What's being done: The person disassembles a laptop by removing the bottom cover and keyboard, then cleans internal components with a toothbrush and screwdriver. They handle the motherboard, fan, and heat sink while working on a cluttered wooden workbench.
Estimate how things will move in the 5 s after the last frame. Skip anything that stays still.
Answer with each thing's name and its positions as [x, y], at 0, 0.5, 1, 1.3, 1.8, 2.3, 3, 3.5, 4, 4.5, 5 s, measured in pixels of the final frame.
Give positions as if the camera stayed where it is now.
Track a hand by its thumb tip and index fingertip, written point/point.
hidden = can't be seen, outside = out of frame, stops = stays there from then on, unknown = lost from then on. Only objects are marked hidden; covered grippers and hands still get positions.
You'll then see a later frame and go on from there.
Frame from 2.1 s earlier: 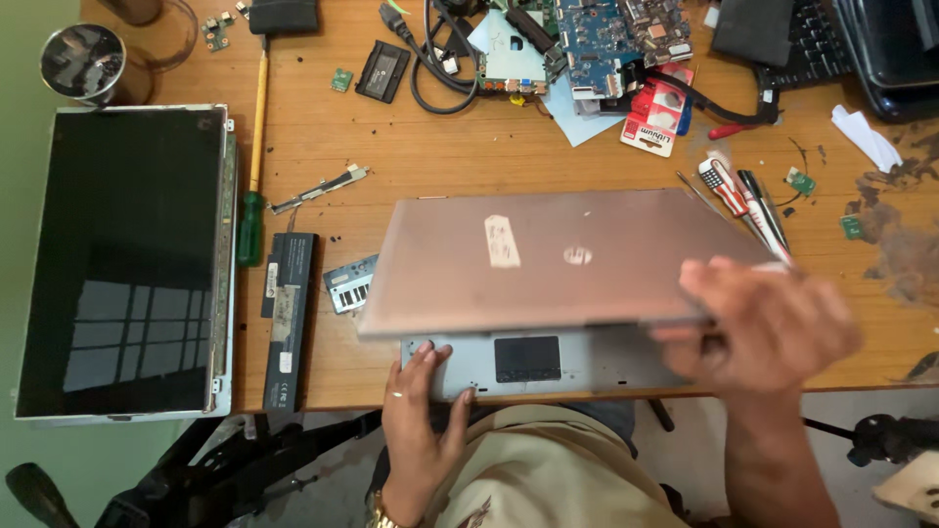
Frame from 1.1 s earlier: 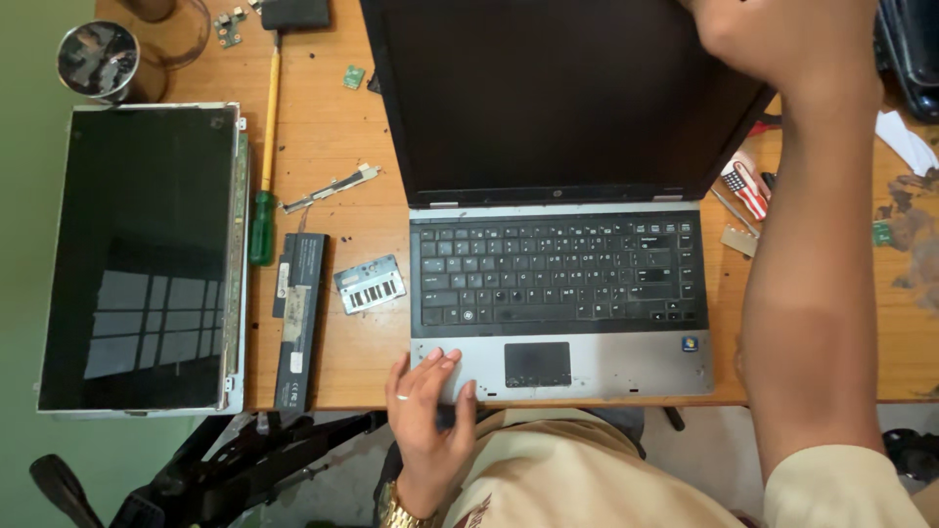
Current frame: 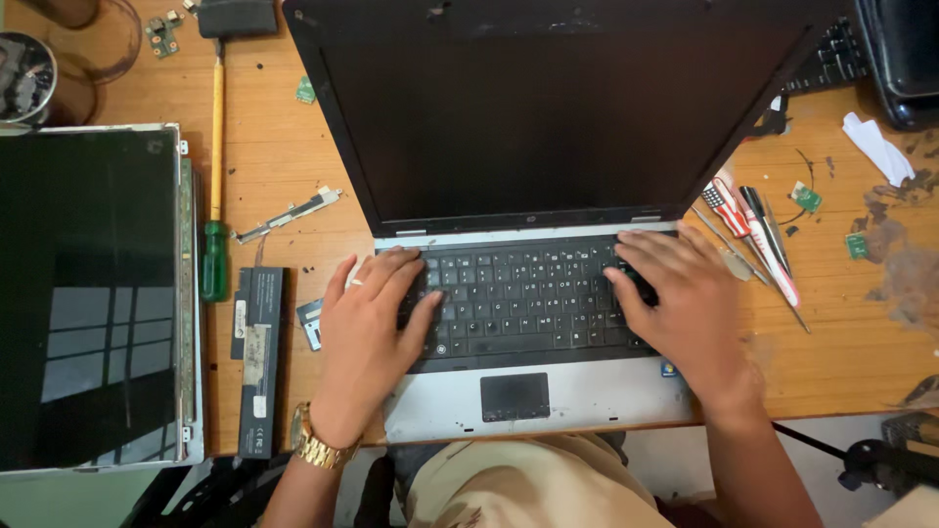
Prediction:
thin metal pry tool: [729, 245] [729, 245] [729, 245] [729, 245] [771, 246] [804, 256] [767, 265] [783, 266] [668, 246] [427, 208] [440, 199]
left hand: [435, 295]/[421, 264] [440, 295]/[425, 266] [537, 328]/[503, 256] [574, 348]/[557, 265] [577, 344]/[565, 270] [626, 366]/[624, 283] [642, 352]/[648, 278] [642, 352]/[648, 279] [635, 344]/[639, 287] [636, 339]/[643, 272] [636, 336]/[645, 273]
right hand: [612, 266]/[623, 245] [615, 269]/[624, 253] [580, 276]/[603, 245] [676, 240]/[681, 244] [764, 242]/[769, 243] [764, 251]/[772, 249] [734, 265]/[749, 253] [751, 262]/[767, 256] [621, 254]/[628, 240] [427, 218]/[428, 209] [441, 213]/[443, 190]

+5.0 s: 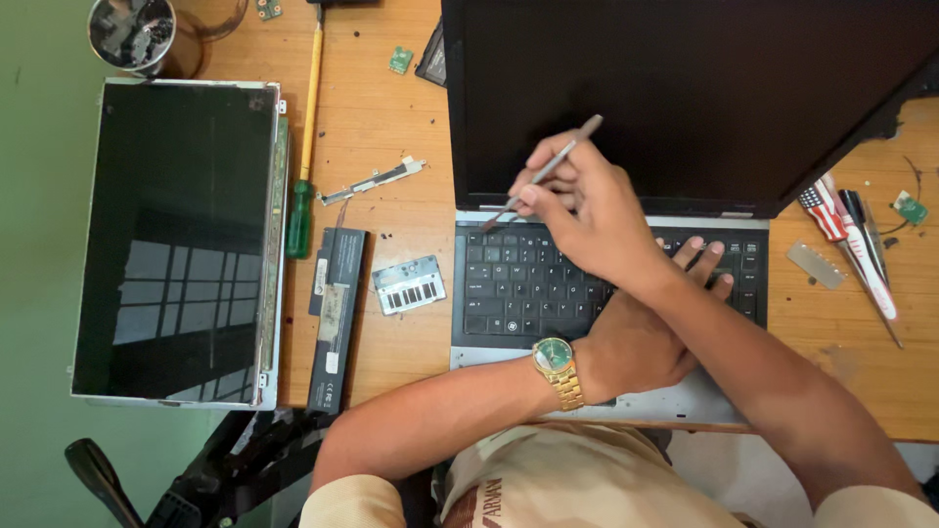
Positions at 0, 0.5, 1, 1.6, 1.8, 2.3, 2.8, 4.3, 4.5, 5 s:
black laptop keyboard: [605, 286] [605, 286] [605, 286] [605, 286] [605, 286] [607, 289] [607, 282] [595, 390] [608, 394] [601, 391]
thin metal pry tool: [541, 173] [583, 186] [870, 230] [830, 257] stops
left hand: [706, 338]/[724, 274] [709, 340]/[725, 277] [683, 349]/[703, 283] [544, 299]/[539, 245] [538, 291]/[529, 250] [575, 347]/[544, 229] [570, 335]/[547, 229] [551, 441]/[538, 412] [610, 418]/[603, 379] [662, 386]/[658, 375]
right hand: [527, 191]/[532, 168] [566, 203]/[574, 177] [845, 237]/[836, 220] [713, 267]/[727, 245] [670, 279]/[690, 246] [623, 305]/[678, 238] [616, 303]/[690, 236] [659, 449]/[692, 426] [679, 425]/[712, 400] [686, 371]/[686, 377]

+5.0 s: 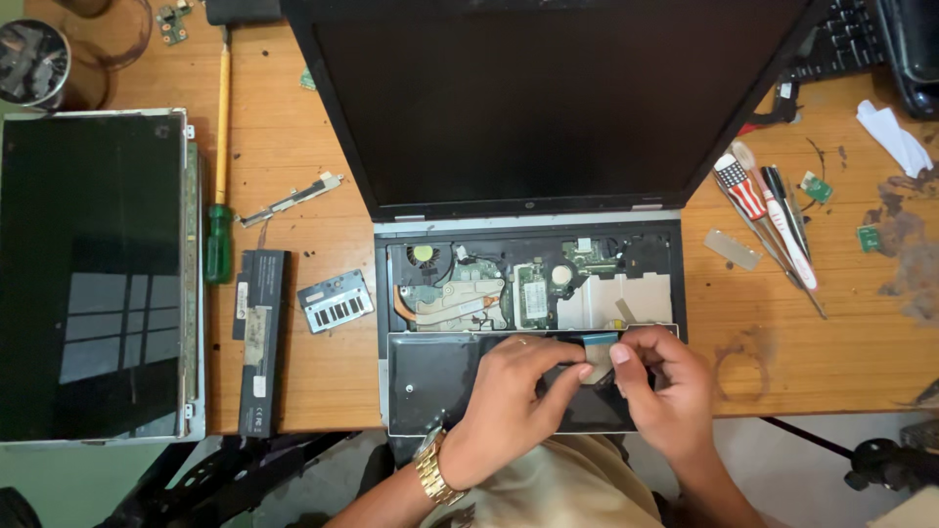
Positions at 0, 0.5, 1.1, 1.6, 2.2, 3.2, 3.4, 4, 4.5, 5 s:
black laptop keyboard: [534, 381] [533, 382] [515, 399] [309, 296] [275, 291] [282, 302] stops
left hand: [584, 373]/[580, 362] [562, 434]/[546, 361] [511, 462]/[511, 373] [344, 385]/[260, 346] [336, 316]/[223, 304] [491, 388]/[475, 368] [490, 385]/[470, 360] [483, 357]/[485, 341] [462, 335]/[458, 335] [475, 348]/[463, 343]
right hand: [618, 352]/[619, 357] [602, 431]/[608, 420] [618, 430]/[618, 405] [607, 404]/[605, 376] [543, 379]/[549, 365] [482, 344]/[480, 324] [493, 336]/[492, 328] [508, 378]/[499, 354] [521, 380]/[509, 361] [513, 383]/[507, 364]

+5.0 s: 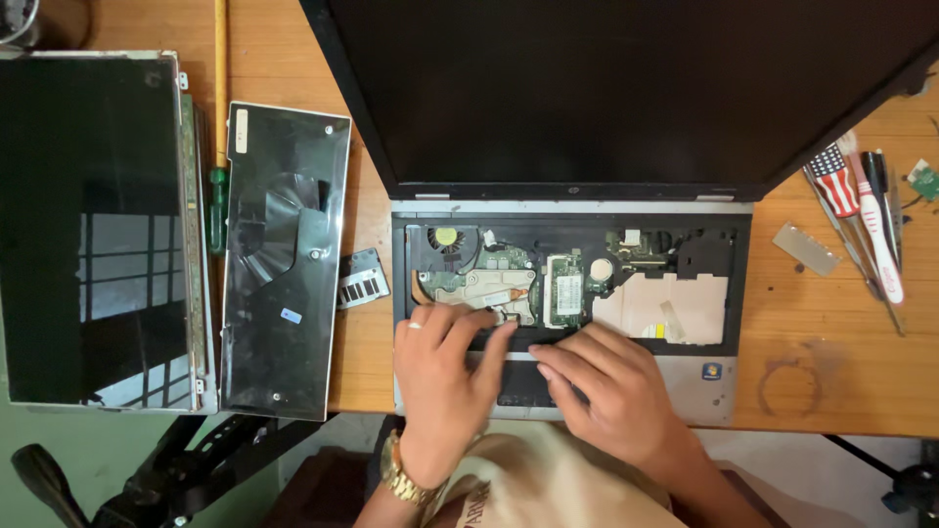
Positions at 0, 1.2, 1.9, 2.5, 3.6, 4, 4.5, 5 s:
left hand: [505, 326]/[492, 321] [490, 318]/[495, 315] [490, 319]/[498, 304] [488, 340]/[507, 313] [529, 368]/[506, 314] [510, 358]/[505, 320] [524, 363]/[512, 312] [523, 357]/[516, 307]
right hand: [545, 367]/[540, 347] [522, 323]/[518, 309] [527, 322]/[521, 309] [527, 320]/[523, 309] [530, 326]/[520, 311] [532, 328]/[524, 318] [531, 326]/[525, 313] [532, 321]/[529, 309]

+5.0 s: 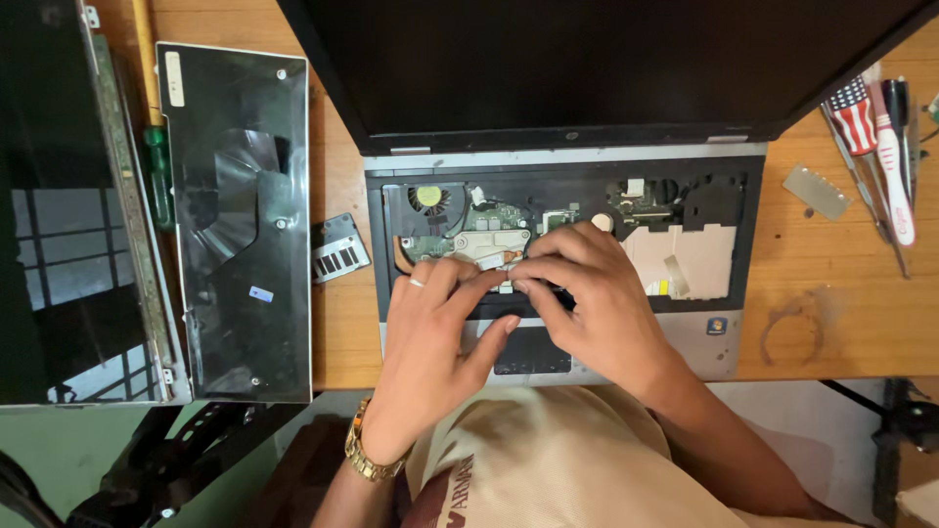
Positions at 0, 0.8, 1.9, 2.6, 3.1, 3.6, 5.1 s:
left hand: [514, 325]/[504, 271] [512, 325]/[501, 276] [488, 290]/[486, 281] [486, 295]/[489, 284] [494, 289]/[499, 273] [490, 278]/[490, 259] [485, 287]/[497, 270]

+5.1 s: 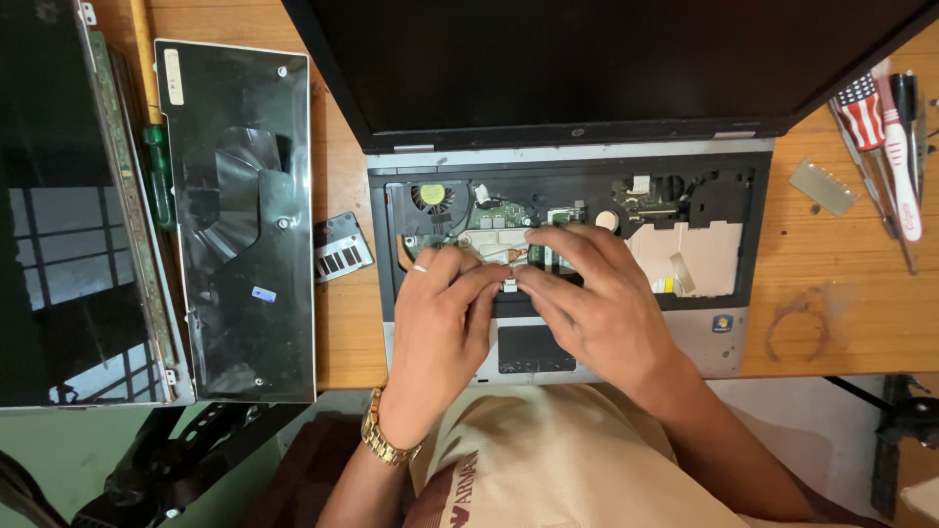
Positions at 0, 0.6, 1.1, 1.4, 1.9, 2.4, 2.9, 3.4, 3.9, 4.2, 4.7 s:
left hand: [493, 285]/[507, 268] [491, 288]/[507, 269] [488, 291]/[504, 267] [485, 309]/[504, 266] [492, 291]/[505, 271] [492, 291]/[508, 272] [492, 294]/[511, 272] [496, 285]/[508, 273] [496, 285]/[508, 276] [497, 287]/[507, 276] [520, 322]/[501, 277]
right hand: [529, 289]/[521, 269] [535, 299]/[520, 279] [533, 301]/[520, 277] [533, 298]/[522, 276] [532, 300]/[523, 281] [532, 296]/[523, 281] [527, 329]/[524, 291] [536, 287]/[521, 273] [538, 285]/[514, 272] [539, 283]/[525, 274] [597, 325]/[590, 313]

